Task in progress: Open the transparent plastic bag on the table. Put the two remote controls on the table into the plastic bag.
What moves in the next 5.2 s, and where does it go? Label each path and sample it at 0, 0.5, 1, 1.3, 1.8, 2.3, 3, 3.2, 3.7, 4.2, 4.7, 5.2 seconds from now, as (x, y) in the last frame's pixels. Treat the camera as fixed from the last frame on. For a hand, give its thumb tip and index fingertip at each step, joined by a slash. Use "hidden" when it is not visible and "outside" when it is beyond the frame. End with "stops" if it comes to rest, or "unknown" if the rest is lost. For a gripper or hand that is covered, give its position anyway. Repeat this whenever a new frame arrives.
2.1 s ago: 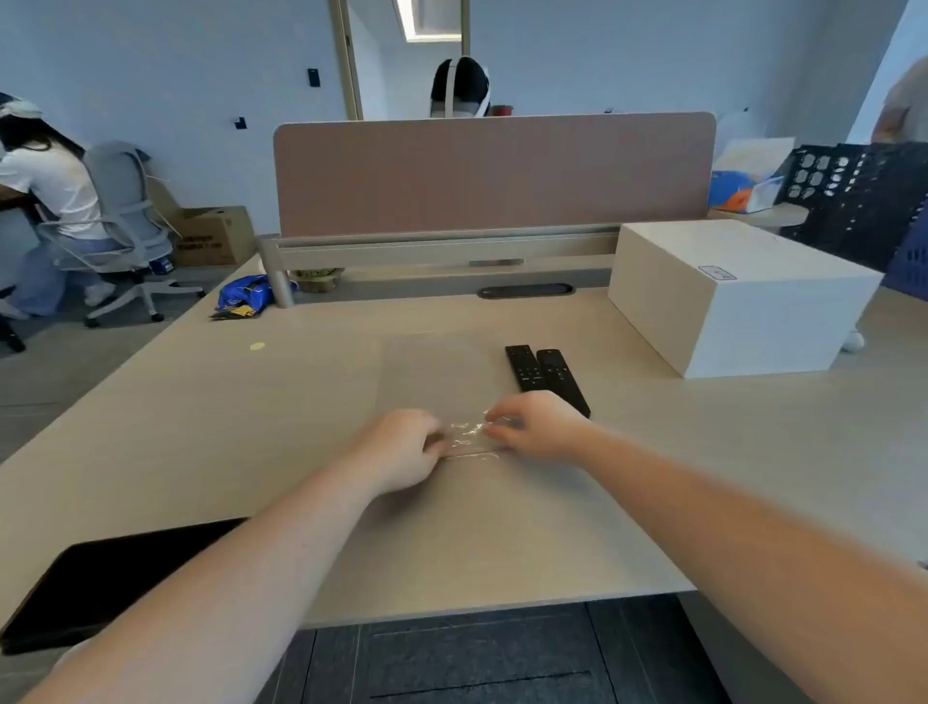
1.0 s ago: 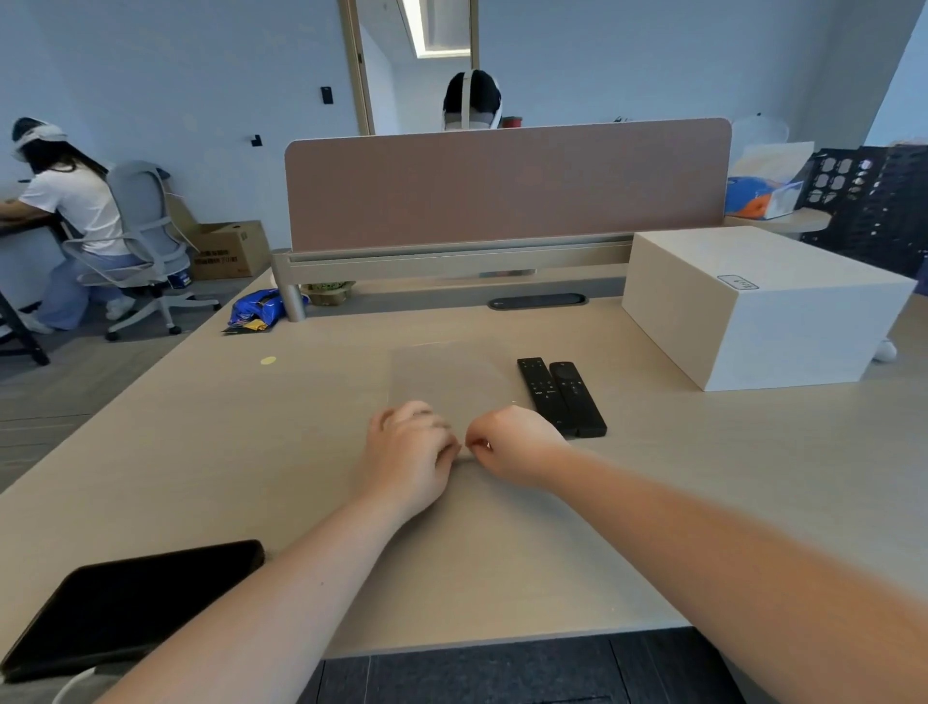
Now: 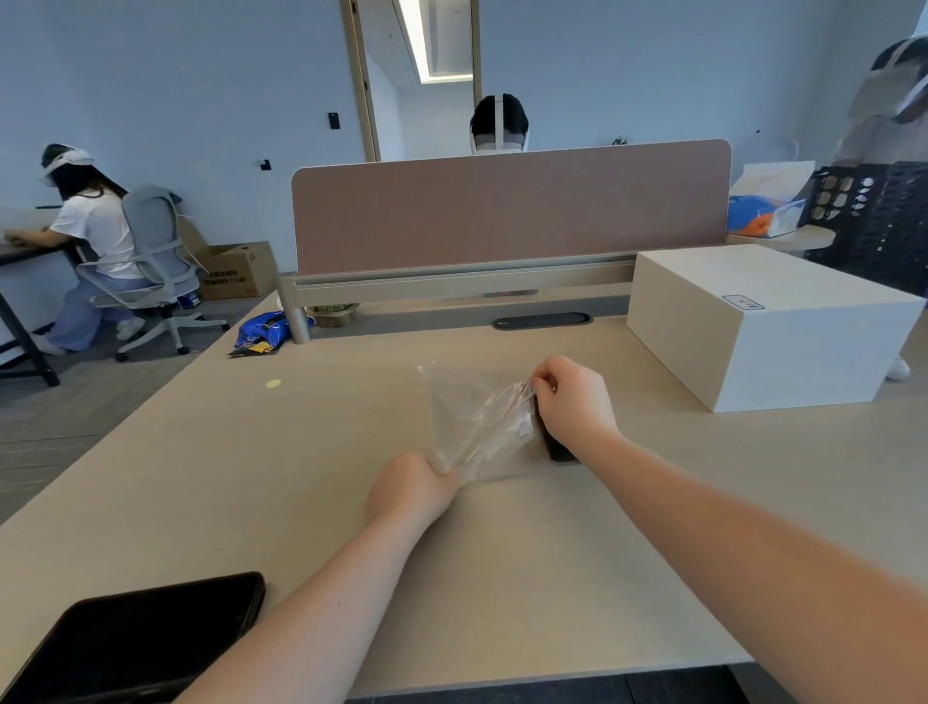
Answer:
transparent plastic zip bag: (481, 424) (479, 434) (471, 424) (471, 425) (473, 423) (491, 420) (505, 420) (503, 418) (497, 429) (502, 434) (508, 437) (515, 433)
black remote control: (544, 414) (544, 414) (545, 403) (558, 394) (519, 398) (545, 460) (478, 417) (472, 409) (466, 414) stops
black remote control: (558, 446) (558, 446) (558, 446) (558, 446) (558, 446) (558, 446) (558, 446) (558, 446) (558, 446) (599, 421) (601, 404) (577, 515)
left hand: (458, 468)/(441, 482) (456, 409)/(453, 428) (448, 416)/(452, 425) (443, 418)/(447, 438) (446, 417)/(451, 446) (456, 411)/(464, 410) (474, 429)/(481, 450) (471, 434)/(478, 451) (464, 435)/(467, 457) (469, 434)/(452, 470) (470, 436)/(462, 473) (460, 422)/(455, 454)
right hand: (545, 376)/(538, 382) (530, 394)/(534, 405) (560, 442)/(560, 444) (578, 409)/(577, 415) (568, 401)/(561, 390) (572, 468)/(562, 455) (487, 432)/(491, 439) (484, 440)/(488, 448) (550, 431)/(551, 450) (575, 442)/(600, 442) (598, 416)/(588, 421) (585, 499)/(579, 499)

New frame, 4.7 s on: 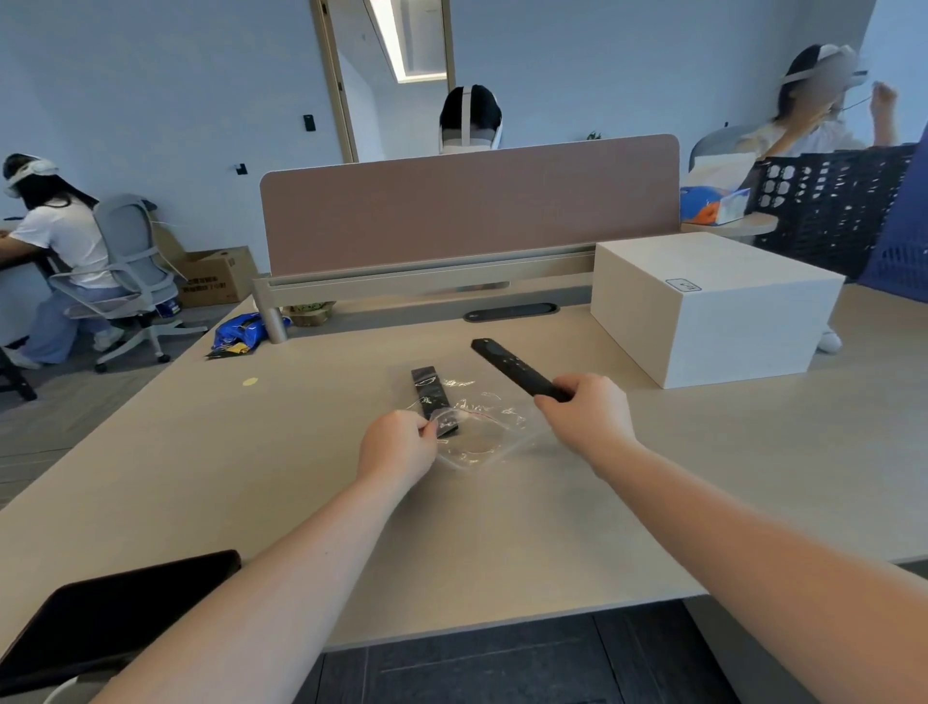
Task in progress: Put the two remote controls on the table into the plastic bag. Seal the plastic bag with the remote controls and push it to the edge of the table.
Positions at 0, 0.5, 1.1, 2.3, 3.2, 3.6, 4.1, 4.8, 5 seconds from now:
transparent plastic zip bag: (467, 417) (475, 414) (460, 409) (461, 411) (447, 417) (457, 413) stops
black remote control: (525, 373) (496, 463) (476, 418) (454, 396) stops
left hand: (432, 418)/(424, 451) (423, 406)/(419, 435) (427, 415)/(410, 450) (441, 439)/(434, 431) (402, 470)/(392, 483) (410, 466)/(405, 475) (400, 471)/(400, 480) (400, 475)/(395, 483) (392, 474)/(386, 487)
right hand: (546, 393)/(539, 398) (529, 465)/(526, 466) (487, 435)/(500, 436) (484, 440)/(472, 439) (467, 481)/(463, 455) (445, 480)/(447, 487) (444, 478)/(450, 488) (454, 464)/(450, 479) (472, 460)/(462, 473)

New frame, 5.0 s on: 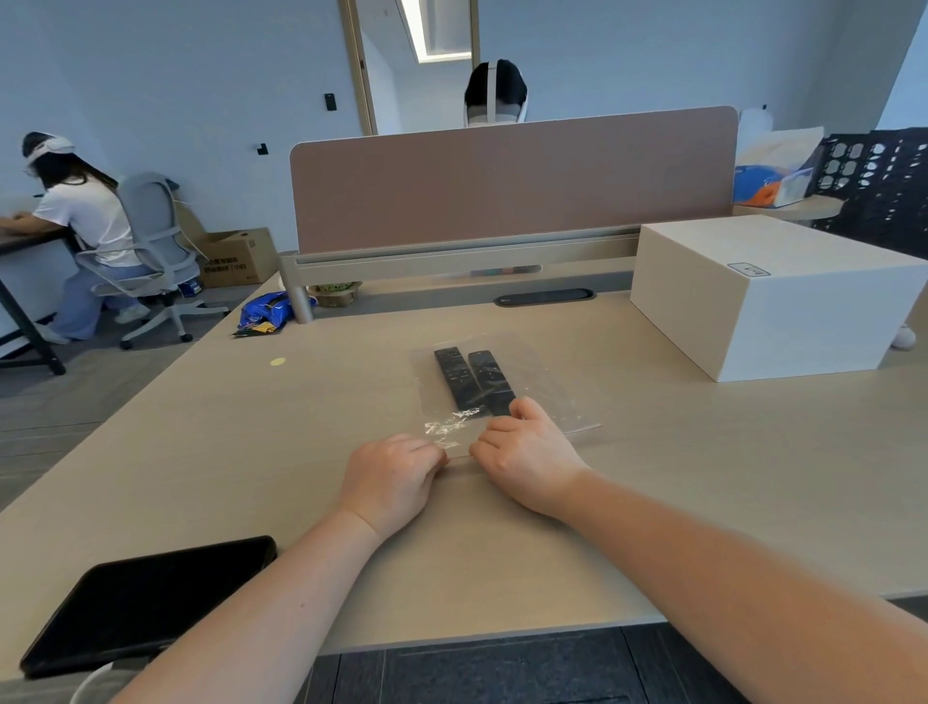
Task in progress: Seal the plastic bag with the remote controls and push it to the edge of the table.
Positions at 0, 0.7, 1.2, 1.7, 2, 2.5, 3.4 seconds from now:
transparent plastic zip bag: (493, 395) (494, 402) (496, 404) (496, 409) (496, 408) (549, 383) (604, 348)
black remote control: (460, 380) (460, 380) (460, 380) (460, 380) (461, 380) (514, 363) (577, 331)
black remote control: (492, 382) (492, 382) (492, 382) (492, 382) (494, 383) (545, 365) (607, 336)
left hand: (432, 463)/(424, 475) (432, 464)/(422, 481) (446, 469)/(434, 483) (401, 408)/(395, 438) (408, 410)/(408, 419) (458, 383)/(455, 396) (519, 359)/(514, 369)
right hand: (514, 451)/(505, 464) (630, 470)/(622, 467) (616, 432)/(596, 423) (556, 371)/(560, 367) (521, 363)/(540, 379) (582, 335)/(586, 341) (642, 315)/(644, 308)

